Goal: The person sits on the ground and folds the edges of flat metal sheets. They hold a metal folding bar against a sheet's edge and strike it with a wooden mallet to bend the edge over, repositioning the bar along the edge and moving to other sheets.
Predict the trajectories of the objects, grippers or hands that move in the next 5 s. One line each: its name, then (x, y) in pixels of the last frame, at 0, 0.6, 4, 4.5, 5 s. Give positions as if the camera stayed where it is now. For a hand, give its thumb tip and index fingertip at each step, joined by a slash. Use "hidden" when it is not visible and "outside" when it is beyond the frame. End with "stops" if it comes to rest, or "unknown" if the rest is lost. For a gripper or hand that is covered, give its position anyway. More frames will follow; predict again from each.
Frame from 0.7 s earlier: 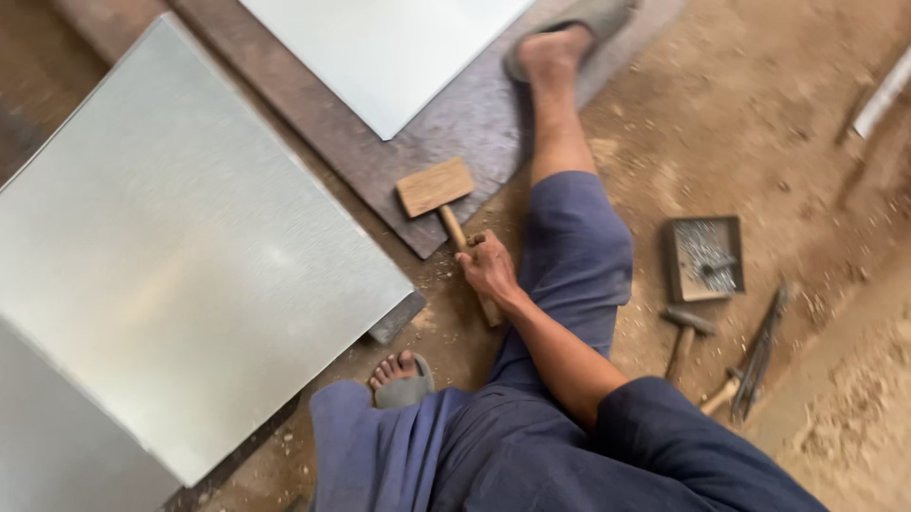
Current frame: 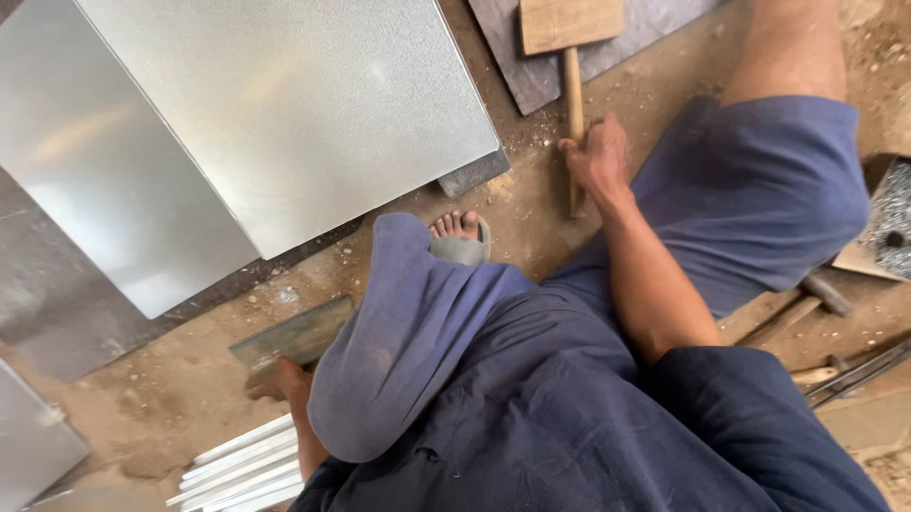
wooden mallet: (572, 54) (570, 66) (528, 126) (515, 15) outside
metal folding bar: (295, 338) (253, 142) (434, 50) (431, 46) (427, 42)
left hand: (276, 357)/(272, 359) (243, 159)/(233, 157) (377, 3)/outside unknown
right hand: (559, 140)/(586, 135) (556, 127)/(556, 156) (557, 212)/(576, 240) (551, 132)/(549, 163) (516, 36)/(516, 85)

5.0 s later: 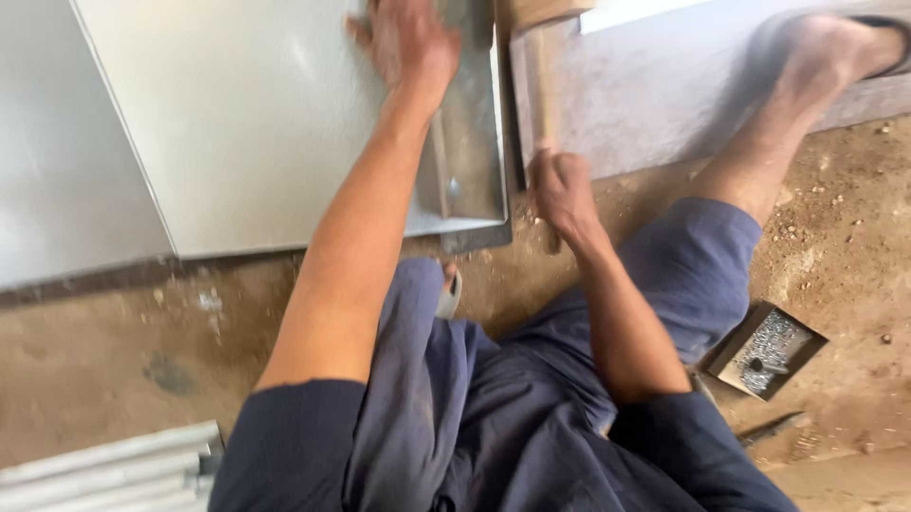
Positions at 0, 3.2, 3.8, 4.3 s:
wooden mallet: (545, 43) (753, 156) (559, 75) (550, 84)
metal folding bar: (461, 100) (450, 61) outside hidden
left hand: (436, 34)/outside (391, 9)/outside (395, 8)/outside unknown
right hand: (560, 142)/(544, 180) (631, 244)/(593, 257) (502, 193)/(532, 215) (499, 197)/(524, 220)

